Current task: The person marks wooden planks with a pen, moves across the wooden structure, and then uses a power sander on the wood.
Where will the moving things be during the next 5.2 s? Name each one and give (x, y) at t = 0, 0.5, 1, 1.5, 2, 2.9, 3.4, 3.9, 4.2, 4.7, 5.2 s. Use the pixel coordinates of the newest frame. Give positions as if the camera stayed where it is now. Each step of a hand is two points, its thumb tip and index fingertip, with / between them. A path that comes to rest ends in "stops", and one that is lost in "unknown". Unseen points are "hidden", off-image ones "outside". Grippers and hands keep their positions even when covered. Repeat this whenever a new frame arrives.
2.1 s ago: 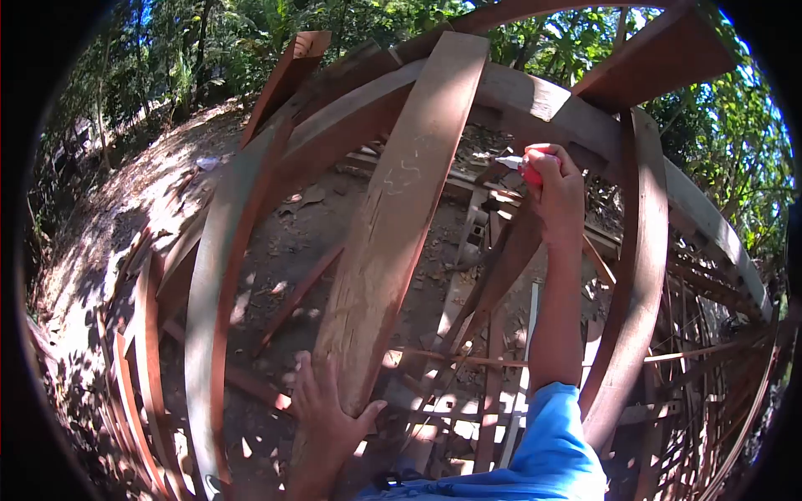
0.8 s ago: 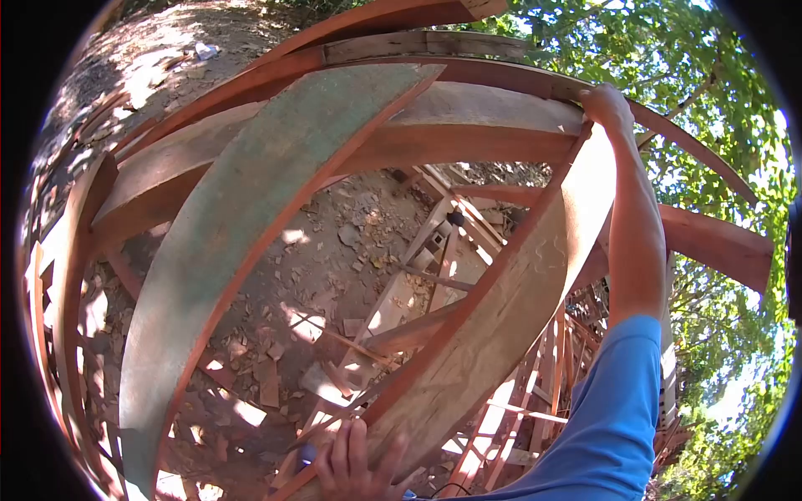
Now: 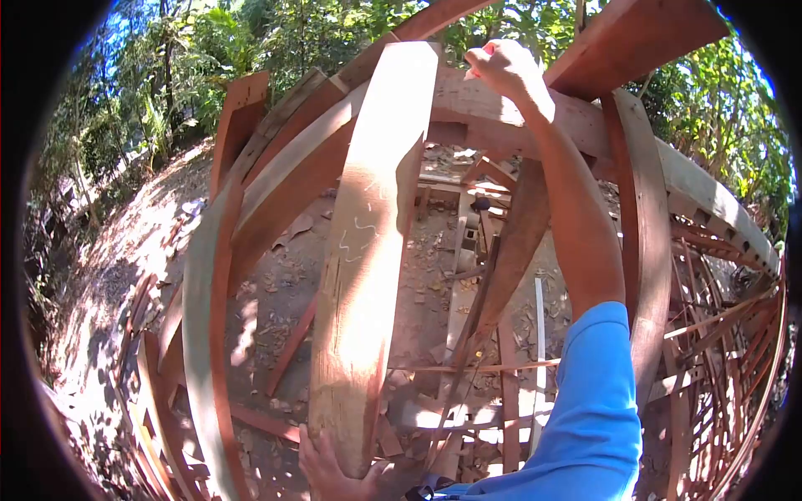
red and white marking pen: (482, 58) (468, 48) (371, 144) outside (295, 496) (295, 500) outside outside outside outside outside
left hand: (392, 465)/(320, 433) (391, 465)/(317, 433) (384, 467)/(317, 432) outside outside outside outside outside outside outside outside
right hand: (468, 56)/(477, 72) (452, 54)/(470, 61) (352, 156)/(362, 127) outside/(287, 496) (298, 500)/(286, 488) outside/(284, 490) outside outside outside outside outside

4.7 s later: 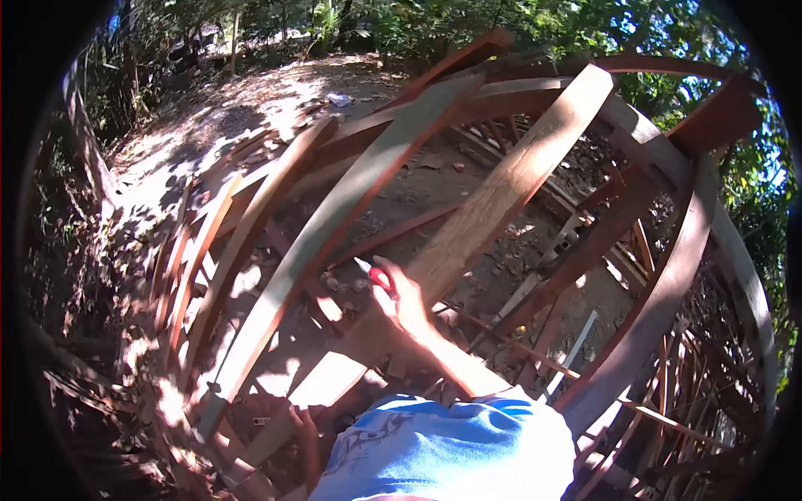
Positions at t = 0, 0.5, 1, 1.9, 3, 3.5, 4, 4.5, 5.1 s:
red and white marking pen: (377, 276) (296, 375) (295, 377) (298, 371) (162, 491) (162, 468) (179, 476) (182, 486) (178, 434)
left hand: (299, 405)/(300, 404) (269, 445)/(272, 445) (247, 440)/(251, 440) outside outside outside outside outside (152, 478)/(158, 479)
right hand: (372, 284)/(377, 258) (295, 379)/(295, 374) (297, 382)/(294, 372) (292, 373)/(297, 369) (164, 496)/(163, 493) (161, 473)/(162, 469) (176, 476)/(180, 474) (180, 488)/(184, 485) (172, 431)/(175, 424)

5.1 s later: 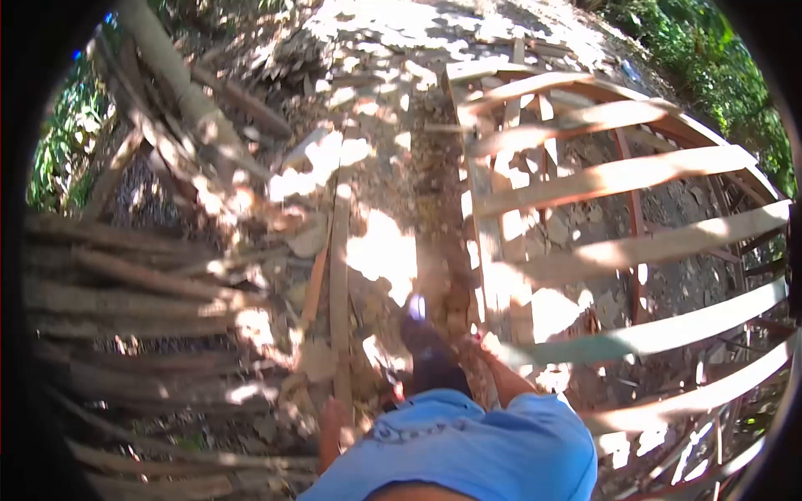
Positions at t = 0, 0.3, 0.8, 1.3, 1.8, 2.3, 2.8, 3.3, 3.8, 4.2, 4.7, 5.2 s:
red and white marking pen: (476, 336) (473, 187) (415, 89) (394, 85) (382, 121) (421, 50) (438, 31) (445, 35) (448, 48) (428, 73) (440, 52) (476, 40)
small white pen cap: hidden hidden hidden hidden hidden (437, 45) hidden hidden hidden hidden hidden (493, 38)
left hand: (327, 394)/(338, 397) (303, 291)/(314, 303) (414, 91)/(423, 91) (400, 85)/(400, 89) (388, 122)/(386, 124) (428, 47)/(423, 54) (446, 31)/(443, 36) (454, 39)/(452, 41) (456, 52)/(454, 54) (436, 77)/(435, 78) (450, 55)/(447, 56) (477, 39)/(481, 44)
right hand: (465, 326)/(474, 315) (462, 186)/(465, 188) (412, 88)/(409, 89) (421, 114)/(422, 118) (446, 144)/(452, 146) (437, 45)/(438, 46) (486, 32)/(487, 35) (505, 90)/(503, 95) (500, 108)/(501, 113) (484, 151)/(485, 155) (488, 104)/(495, 108) (488, 37)/(495, 39)

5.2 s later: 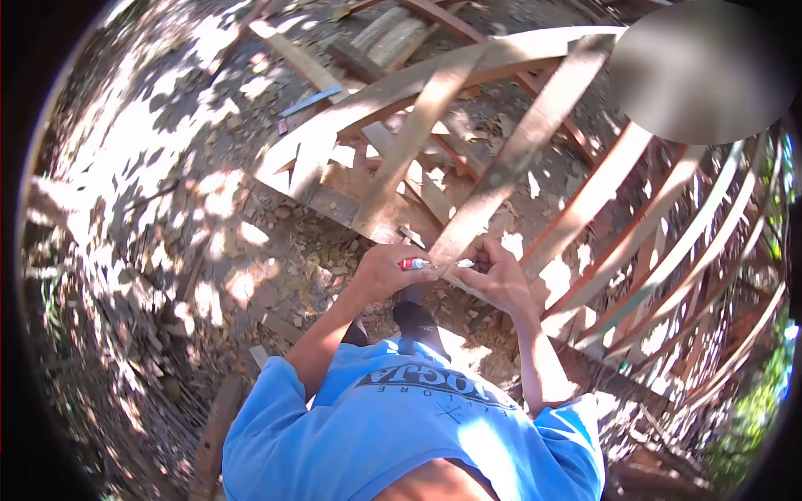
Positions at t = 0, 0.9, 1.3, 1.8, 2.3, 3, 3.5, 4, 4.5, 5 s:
red and white marking pen: (412, 264) (504, 426) (564, 463) (600, 476) (631, 460) (653, 428) (650, 371) (648, 366) (649, 368) hidden
small white pen cap: (465, 263) (547, 434) (559, 465) (595, 478) (626, 462) (649, 428) hidden hidden hidden hidden
left hand: (432, 279)/(427, 260) (485, 419)/(494, 411) (550, 464)/(554, 456) (589, 475)/(591, 470) (622, 463)/(626, 458) (616, 392)/(610, 394) (639, 391)/(637, 389) (616, 400)/(611, 401) (626, 395)/(628, 391) (626, 422)/(620, 422)
right hand: (456, 269)/(471, 261) (500, 430)/(509, 425) (557, 468)/(561, 462) (597, 477)/(596, 475) (629, 459)/(627, 456) (650, 426)/(649, 426) (647, 372)/(647, 372) (643, 369)/(645, 366) (646, 391)/(645, 390) (636, 417)/(634, 416)

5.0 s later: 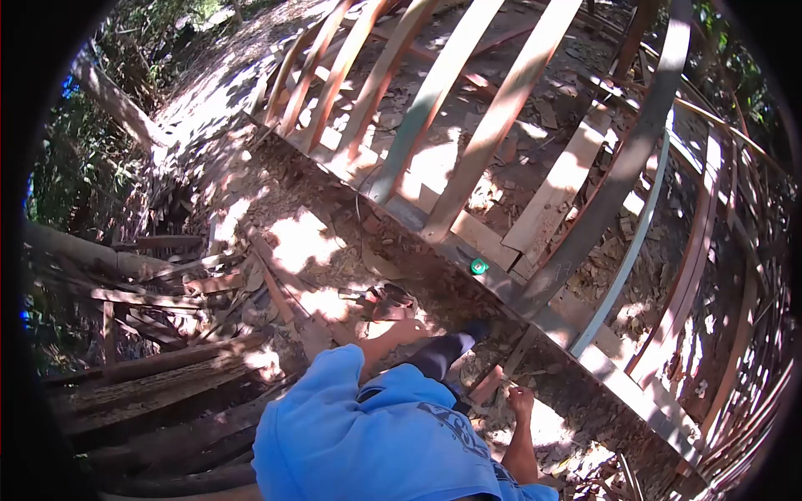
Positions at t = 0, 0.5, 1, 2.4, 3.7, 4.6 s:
left hand: (430, 335)/(423, 335) (386, 367)/(385, 365) (456, 363)/(445, 361) (391, 358)/(390, 362) (394, 350)/(393, 346) (291, 231)/(296, 237)

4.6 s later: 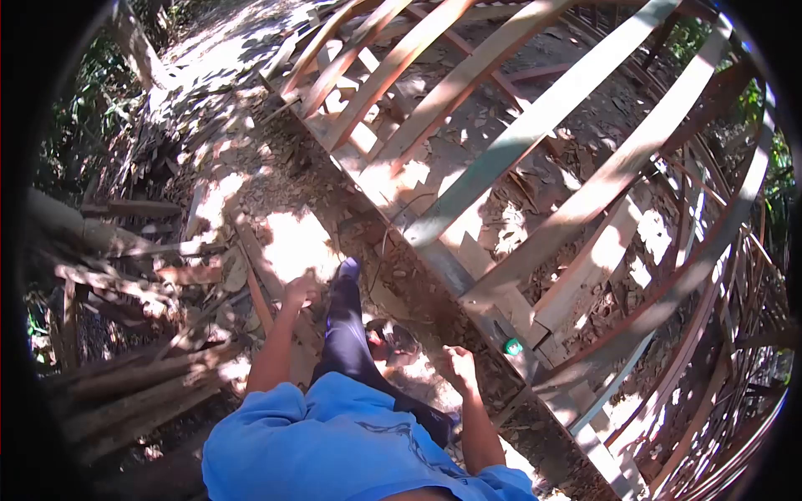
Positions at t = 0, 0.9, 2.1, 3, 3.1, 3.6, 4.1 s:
white power strip with cord: hidden (450, 136) hidden (511, 213) (569, 220) hidden hidden
left hand: (308, 275)/(312, 280) (346, 175)/(353, 187) (473, 158)/(464, 175) (434, 151)/(431, 168) (439, 150)/(432, 166) (423, 149)/(414, 158) (376, 184)/(372, 198)
right hand: (446, 348)/(442, 351) (431, 153)/(428, 156) (491, 190)/(479, 190) (514, 216)/(509, 213) (543, 238)/(542, 225) (449, 257)/(440, 253) (374, 316)/(378, 321)

